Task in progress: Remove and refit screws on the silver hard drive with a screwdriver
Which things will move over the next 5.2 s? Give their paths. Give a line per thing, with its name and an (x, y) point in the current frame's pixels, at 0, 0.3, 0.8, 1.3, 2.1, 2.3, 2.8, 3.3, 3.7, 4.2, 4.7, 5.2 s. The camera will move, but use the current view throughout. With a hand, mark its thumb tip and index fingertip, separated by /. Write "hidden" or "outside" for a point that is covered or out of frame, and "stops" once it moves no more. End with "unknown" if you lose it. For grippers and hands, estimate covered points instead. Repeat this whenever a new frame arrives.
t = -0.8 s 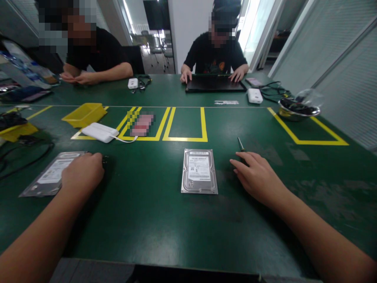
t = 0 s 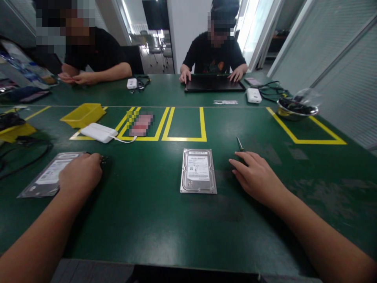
left hand: (101, 162)/(99, 166) (100, 161)/(96, 164) (157, 151)/(154, 154) (216, 179)/(218, 181) (215, 189)/(216, 192) (216, 190)/(217, 191) (217, 192)/(218, 194) (217, 192)/(217, 193) (217, 193)/(216, 194) (217, 193)/(214, 193) (213, 195)/(213, 193) (212, 197)/(219, 192)
right hand: (236, 170)/(230, 161) (237, 170)/(231, 161) (237, 171)/(231, 161) (236, 172)/(230, 162) (236, 174)/(229, 164) (236, 174)/(229, 164) (236, 174)/(229, 164) (237, 173)/(230, 163) (238, 172)/(233, 161) (239, 170)/(236, 160) (241, 168)/(242, 160) (247, 163)/(243, 156)

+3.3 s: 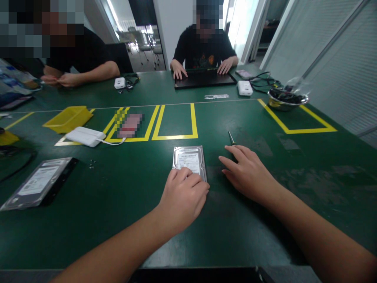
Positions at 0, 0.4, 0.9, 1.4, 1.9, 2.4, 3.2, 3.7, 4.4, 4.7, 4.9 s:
black and yellow screwdriver: (233, 144) (233, 144) (233, 144) (233, 144) (235, 146) (237, 143) (243, 153) (233, 162) (230, 166) (229, 169) (228, 171)
left hand: (206, 189)/(207, 191) (206, 190)/(206, 191) (206, 190)/(204, 190) (202, 193)/(203, 190) (201, 194)/(208, 189) stops
right hand: (227, 168)/(220, 158) (229, 167)/(223, 156) (230, 165)/(226, 155) (232, 163)/(233, 154) (237, 157)/(233, 150) (240, 153)/(233, 145) (264, 142)/(254, 142) (248, 151)/(240, 152) (245, 161)/(238, 155) (243, 166)/(237, 159) (238, 171)/(233, 160)

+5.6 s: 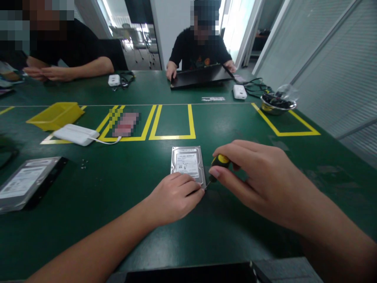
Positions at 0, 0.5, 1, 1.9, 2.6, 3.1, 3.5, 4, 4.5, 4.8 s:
black and yellow screwdriver: (217, 168) (216, 172) (213, 174) (216, 177) (215, 180) (213, 182) (212, 184) (210, 185) (211, 174) (213, 175)
right hand: (214, 169)/(216, 167) (215, 175)/(214, 179) (220, 174)/(213, 180) (225, 173)/(208, 180) (225, 176)/(206, 183) (225, 178)/(205, 184) (224, 182)/(203, 189) (220, 186)/(206, 195) (225, 173)/(208, 178) (231, 177)/(212, 182)

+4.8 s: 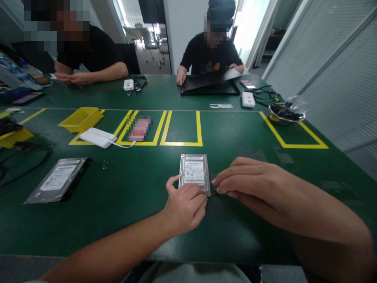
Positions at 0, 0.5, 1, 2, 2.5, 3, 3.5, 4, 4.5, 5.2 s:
black and yellow screwdriver: (219, 191) (220, 192) (221, 199) (221, 199) (222, 188) (221, 192) (222, 192) stops
left hand: (205, 201)/(206, 201) (229, 256)/(219, 254) outside/(253, 281) outside outside outside outside outside outside outside
right hand: (233, 195)/(217, 197) (231, 192)/(218, 195) (232, 197)/(215, 201) (229, 199)/(217, 201) (226, 188)/(220, 183) (231, 191)/(218, 193) (232, 190)/(217, 193) (230, 185)/(222, 188) (232, 189)/(218, 192) (232, 188)/(223, 192)

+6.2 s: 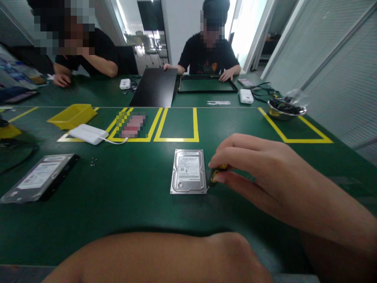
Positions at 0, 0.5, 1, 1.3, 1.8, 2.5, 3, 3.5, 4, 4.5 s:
right hand: (220, 173)/(216, 175) (229, 169)/(213, 175) (235, 173)/(213, 183) (234, 173)/(213, 182) (226, 168)/(214, 175) (230, 177)/(210, 183) (223, 169)/(210, 166) (226, 169)/(211, 175) (222, 172)/(215, 176) (225, 166)/(219, 170)

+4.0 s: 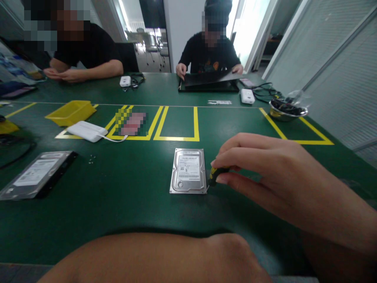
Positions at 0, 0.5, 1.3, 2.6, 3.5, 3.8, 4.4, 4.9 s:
right hand: (224, 173)/(217, 176) (227, 167)/(220, 171) (235, 170)/(214, 166) (221, 169)/(212, 171) (230, 171)/(214, 175) (218, 166)/(221, 168) (212, 166)/(220, 167) (235, 169)/(212, 167)

